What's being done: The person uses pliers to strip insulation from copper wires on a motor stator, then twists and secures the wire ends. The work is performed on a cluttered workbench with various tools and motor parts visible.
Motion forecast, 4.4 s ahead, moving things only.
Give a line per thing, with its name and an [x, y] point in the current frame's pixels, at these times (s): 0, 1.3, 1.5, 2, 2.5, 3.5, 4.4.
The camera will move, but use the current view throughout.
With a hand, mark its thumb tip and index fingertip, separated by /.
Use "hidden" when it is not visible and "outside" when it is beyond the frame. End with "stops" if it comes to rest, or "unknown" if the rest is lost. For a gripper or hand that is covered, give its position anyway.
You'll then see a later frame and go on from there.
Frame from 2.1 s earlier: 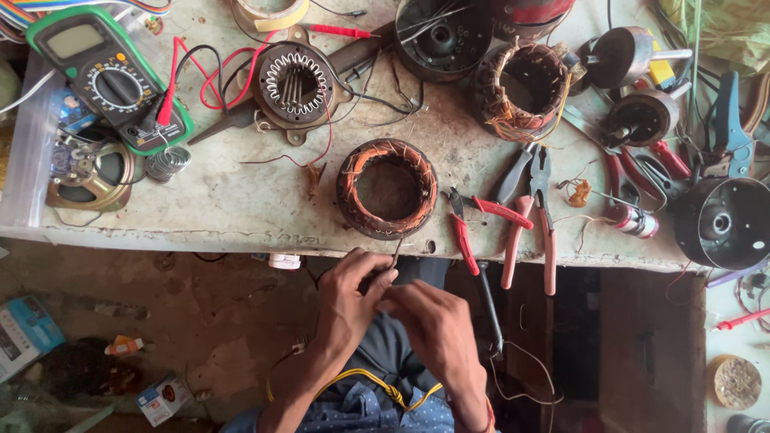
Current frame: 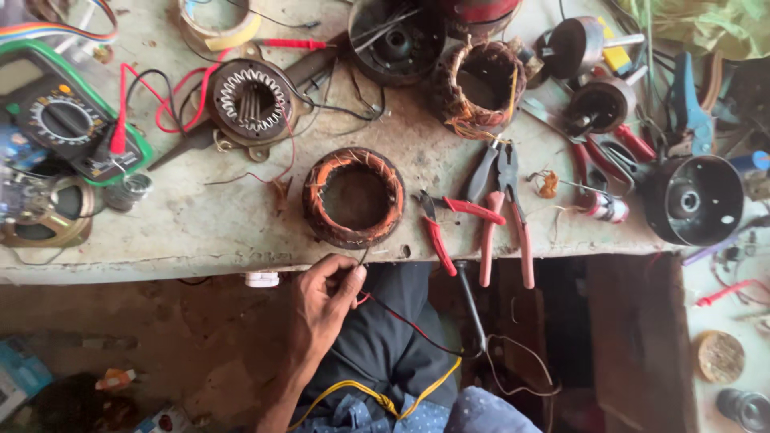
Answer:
red-handled cutting pliers: [442, 219] [404, 299] [393, 298] [391, 295] [393, 298] [389, 313] [501, 190]
thin red lead wire: [407, 321] [370, 295] [368, 294] [367, 292] [369, 295] [364, 308] [406, 318]
left hand: [361, 271]/[360, 277] [366, 263]/[360, 259] [366, 267]/[361, 263] [365, 269]/[362, 264] [362, 269]/[361, 263] [353, 289]/[352, 283] [370, 264]/[366, 252]

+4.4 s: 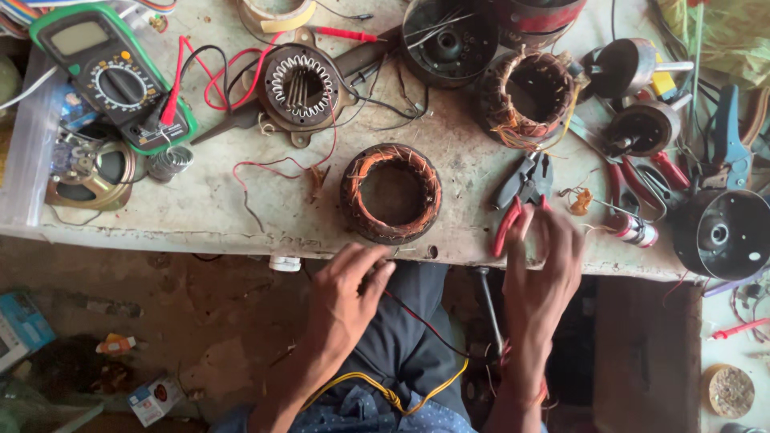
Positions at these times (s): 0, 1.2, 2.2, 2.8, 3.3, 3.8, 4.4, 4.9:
right hand: [510, 230]/[542, 213] [404, 255]/[402, 254] [410, 253]/[406, 261] [405, 260]/[407, 261] [408, 261]/[408, 261] [409, 263]/[412, 261] [410, 258]/[409, 259] [408, 265]/[409, 259]

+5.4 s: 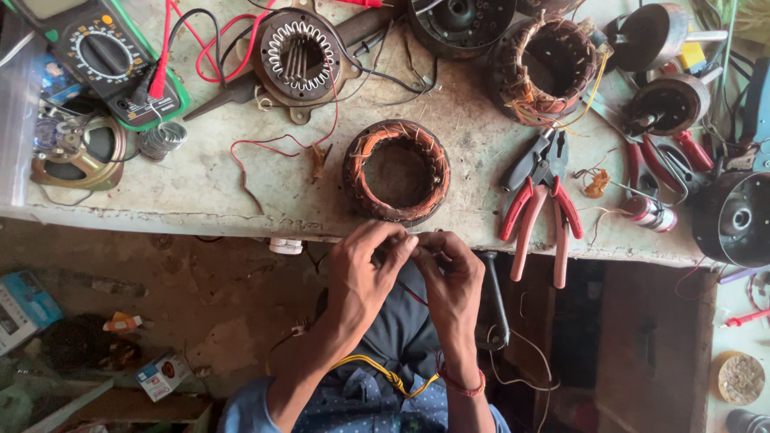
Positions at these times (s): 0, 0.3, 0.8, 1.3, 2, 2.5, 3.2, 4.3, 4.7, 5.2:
thin red lead wire: [415, 296] [413, 295] [410, 294] [411, 293] [424, 303] [408, 291] [394, 277] stops
left hand: [408, 236]/[401, 232] [401, 234]/[396, 232] [397, 242]/[396, 235] [398, 242]/[394, 235] [402, 244]/[396, 241] [387, 255]/[384, 252] [384, 236]/[378, 194] [385, 238]/[376, 192] [385, 239]/[376, 192] [373, 232]/[358, 198]
right hand: [411, 248]/[415, 242] [413, 248]/[413, 243] [409, 244]/[407, 246] [403, 253]/[407, 248] [443, 238]/[453, 221] [412, 243]/[403, 237] [415, 251]/[411, 253] [421, 250]/[415, 252] [414, 238]/[409, 241] [422, 253]/[415, 259]

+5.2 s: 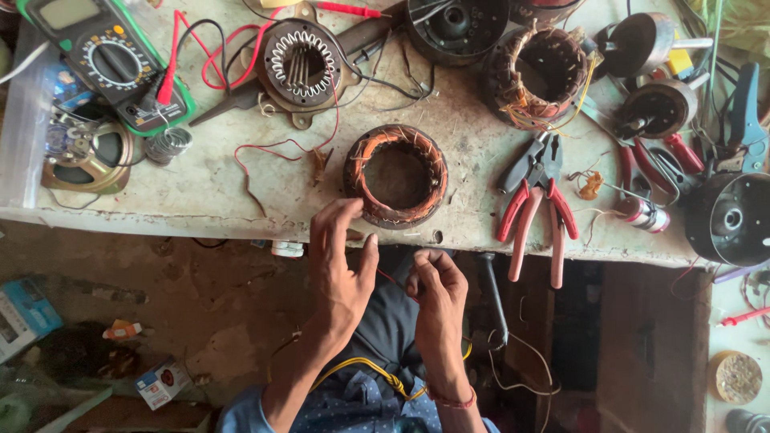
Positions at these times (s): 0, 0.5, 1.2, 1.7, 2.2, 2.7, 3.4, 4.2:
left hand: [373, 235]/[358, 202] [355, 230]/[346, 209] [353, 208]/[343, 184] [351, 193]/[345, 186] [345, 188]/[339, 184] [344, 193]/[339, 183] [332, 209]/[328, 208] [314, 237]/[314, 227]
right hand: [422, 257]/[414, 263] [414, 239]/[409, 239] [420, 250]/[413, 254] [418, 251]/[411, 252] [418, 253]/[412, 254] [418, 255]/[411, 256] [374, 250]/[406, 206] [373, 261]/[384, 242]

